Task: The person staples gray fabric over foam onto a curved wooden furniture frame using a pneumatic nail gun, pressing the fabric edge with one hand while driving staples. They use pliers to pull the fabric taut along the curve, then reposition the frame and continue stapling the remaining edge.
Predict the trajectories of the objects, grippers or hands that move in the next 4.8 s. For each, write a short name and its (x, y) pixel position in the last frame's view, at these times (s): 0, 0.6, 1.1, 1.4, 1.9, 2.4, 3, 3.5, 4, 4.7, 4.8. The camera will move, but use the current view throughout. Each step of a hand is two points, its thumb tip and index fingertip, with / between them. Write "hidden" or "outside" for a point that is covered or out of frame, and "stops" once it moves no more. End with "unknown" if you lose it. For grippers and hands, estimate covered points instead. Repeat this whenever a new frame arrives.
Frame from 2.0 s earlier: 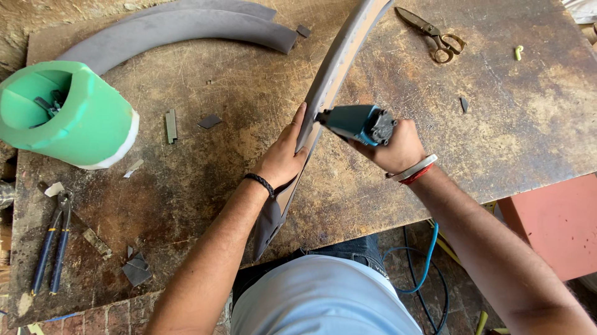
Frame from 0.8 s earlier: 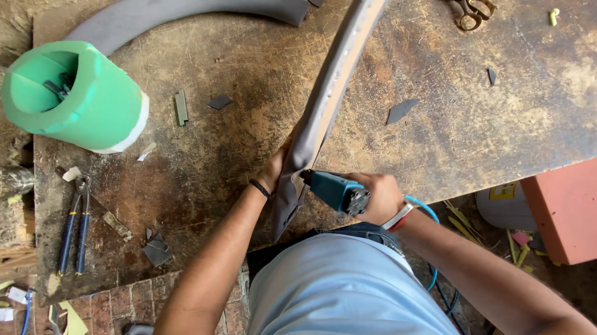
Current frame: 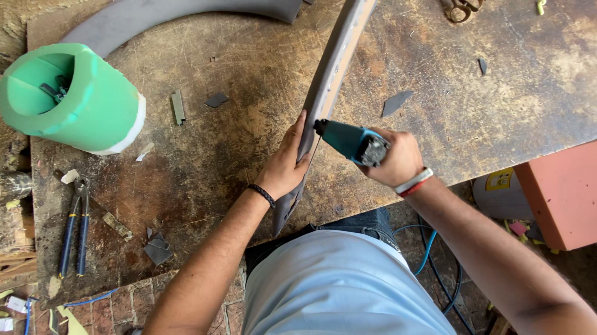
curved wooden frame with gray fabric: (333, 65) (334, 69) (325, 80) (332, 108) (326, 97) (323, 90) (315, 88) (316, 97) (317, 97) (320, 107) (319, 110)
blue pneumatic staple gun: (354, 143) (343, 169) (374, 142) (374, 152) (374, 152) (369, 133) (331, 170) (333, 183) (334, 190) (328, 203) (327, 208)
left hand: (309, 157)/(300, 110) (306, 163)/(298, 109) (311, 153)/(296, 112) (306, 166)/(310, 133) (306, 191)/(291, 155) (301, 178)/(284, 142) (297, 172)/(277, 135) (297, 171)/(280, 135) (297, 170)/(280, 133) (297, 193)/(280, 160) (296, 194)/(278, 161)
right hand: (359, 157)/(361, 136) (351, 181)/(354, 165) (348, 155)/(356, 137) (316, 186)/(312, 195) (316, 177)/(311, 185) (359, 155)/(373, 117) (340, 173)/(338, 150) (340, 184)/(338, 163) (340, 191)/(338, 168) (346, 204)/(339, 184) (343, 207)/(334, 187)

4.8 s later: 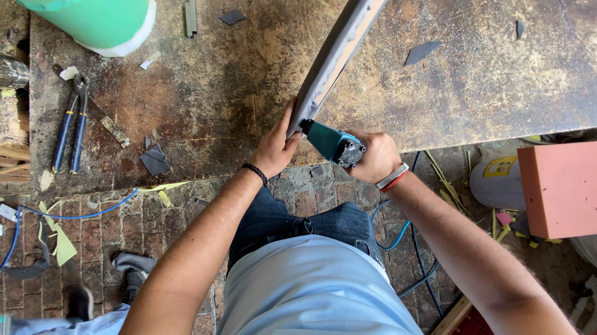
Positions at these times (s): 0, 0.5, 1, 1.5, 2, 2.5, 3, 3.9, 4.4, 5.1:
curved wooden frame with gray fabric: (342, 47) (335, 53) (336, 58) (335, 41) (326, 13) (326, 13) (326, 13) (326, 13) (326, 13) (320, 6)
blue pneumatic staple gun: (334, 143) (323, 152) (321, 160) (373, 121) (431, 98) (434, 109) stops
blue-handled pliers: (72, 121) (72, 121) (72, 121) (72, 121) (72, 121) (59, 117) (116, 124) (267, 84) (278, 87) (307, 113)
left hand: (301, 139)/(289, 99) (299, 138)/(285, 96) (295, 148)/(290, 96) (301, 150)/(285, 104) (279, 166)/(277, 152) (136, 120)/(120, 107) (162, 145)/(149, 131) (262, 121)/(267, 122) (260, 126)/(265, 127) (318, 113)/(327, 96)
right hand: (347, 157)/(342, 135) (340, 168)/(333, 140) (339, 170)/(330, 145) (373, 138)/(386, 125) (412, 115)/(429, 91) (239, 132)/(241, 122) (213, 148)/(218, 142) (274, 127)/(278, 116) (280, 124)/(275, 116) (306, 147)/(304, 150)

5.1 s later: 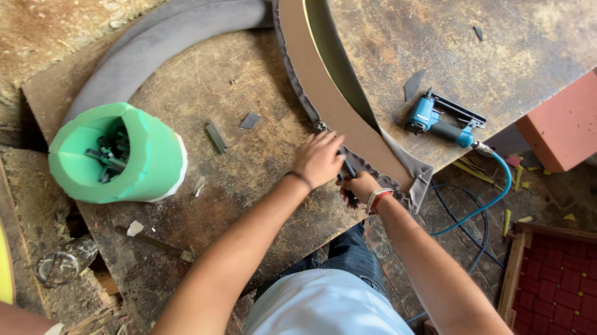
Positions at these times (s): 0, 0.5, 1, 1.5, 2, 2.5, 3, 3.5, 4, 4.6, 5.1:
curved wooden frame with gray fabric: (312, 74) (313, 84) (309, 71) (306, 60) (313, 69) (296, 110) (290, 105) (290, 105) (288, 108) (294, 109) (298, 109)
blue pneumatic staple gun: (443, 121) (443, 121) (443, 121) (443, 121) (443, 121) (443, 121) (439, 114) (478, 54) (484, 54) stops
blue-handled pliers: (341, 163) (344, 168) (344, 171) (280, 176) (198, 240) stops
large brass-handled scissors: outside outside outside outside outside outside outside outside outside (456, 67) (437, 63)
left hand: (342, 154)/(341, 136) (367, 157)/(367, 131) (331, 130)/(321, 113) (290, 169)/(275, 169) (218, 220)/(201, 204) (297, 179)/(288, 165) (343, 140)/(339, 127) (358, 101)/(345, 100) (361, 83)/(345, 71) (361, 84)/(359, 80) (365, 77)/(366, 77)
right hand: (340, 183)/(339, 186) (342, 192)/(342, 188) (351, 204)/(350, 207) (315, 193)/(315, 173) (344, 174)/(375, 146) (353, 182)/(357, 171) (425, 138)/(419, 122) (453, 70)/(449, 63) (412, 5)/outside (442, 115)/(450, 132) (416, 112)/(434, 125)

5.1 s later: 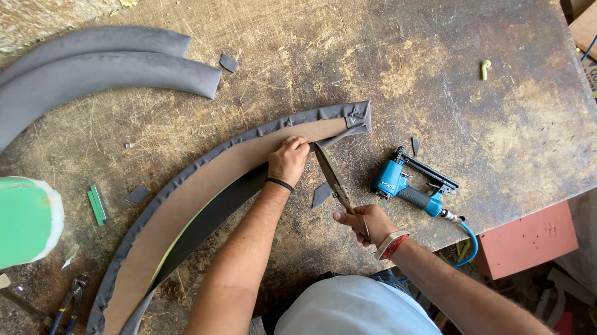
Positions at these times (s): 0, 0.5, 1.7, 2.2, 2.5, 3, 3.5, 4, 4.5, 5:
large brass-handled scissors: (341, 195) (343, 197) (307, 203) (307, 212) (290, 235) (263, 237) (257, 254) (229, 261) (230, 259) (227, 266)
left hand: (305, 147)/(304, 148) (304, 143)/(305, 145) (274, 159)/(272, 161) (271, 164)/(270, 160) (238, 186)/(236, 183) (247, 184)/(247, 183) (252, 179)/(253, 182) (226, 203)/(223, 203) (230, 196)/(223, 197) (225, 207)/(221, 203)
right hand: (334, 215)/(351, 230) (339, 215)/(355, 233) (311, 221)/(332, 232) (315, 225)/(335, 241) (301, 242)/(323, 253) (281, 245)/(302, 257) (284, 251)/(302, 270) (258, 258)/(278, 274) (263, 255)/(286, 269) (264, 261)/(287, 275)

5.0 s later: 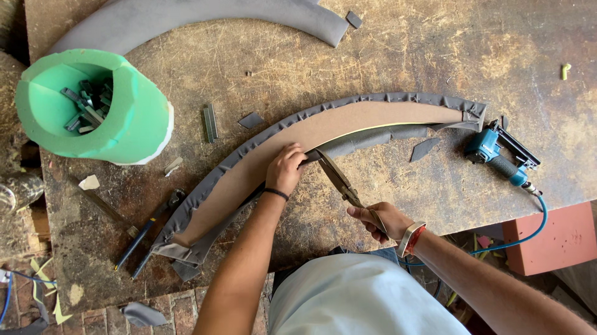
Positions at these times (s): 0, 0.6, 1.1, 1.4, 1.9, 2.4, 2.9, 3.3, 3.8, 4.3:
curved wooden frame with gray fabric: (303, 136) (312, 130) (319, 129) (312, 128) (313, 129) (312, 130) (307, 132) (312, 130) (306, 133) (268, 138)
large brass-handled scissors: (350, 194) (313, 206) (315, 221) (290, 217) (335, 190) (312, 204) (298, 215) (310, 199) (367, 63) (358, 76)
left hand: (303, 162)/(304, 157) (275, 175)/(271, 177) (250, 197)/(246, 202) (250, 194)/(244, 199) (249, 195)/(245, 198) (251, 197)/(246, 203) (254, 193)/(249, 199) (253, 194)/(249, 197) (239, 195)/(240, 191) (219, 134)/(209, 134)
right hand: (351, 210)/(370, 228) (316, 224)/(340, 231) (326, 234)/(354, 246) (300, 233)/(323, 238) (348, 209)/(355, 217) (328, 214)/(353, 224) (311, 228)/(339, 231) (328, 216)/(339, 222) (370, 94)/(382, 87) (340, 129)/(320, 109)

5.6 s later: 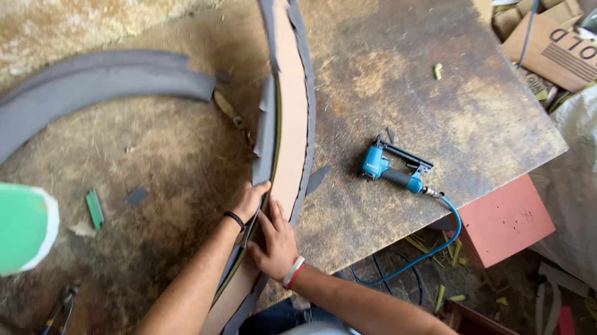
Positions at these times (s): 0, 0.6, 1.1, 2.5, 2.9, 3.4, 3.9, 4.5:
curved wooden frame with gray fabric: (291, 154) (285, 197) (301, 181) (298, 177) (306, 178) (301, 186) (302, 161) (314, 173)
blue pneumatic staple gun: (394, 167) (394, 167) (394, 167) (390, 170) (353, 186) (334, 196) (376, 173) (383, 179)
left hand: (268, 180)/(265, 189) (267, 203)/(265, 216) (294, 218)/(280, 221) (296, 195)/(276, 173) (306, 197)/(287, 170) (300, 210)/(285, 171) (305, 172)/(289, 140) (326, 176)/(311, 148)
right hand: (254, 246)/(259, 209) (285, 190)/(246, 182) (297, 194)/(295, 195) (370, 197)/(392, 159) (348, 202)/(359, 194) (330, 212)/(343, 205) (354, 191)/(364, 164) (324, 189)/(316, 190)

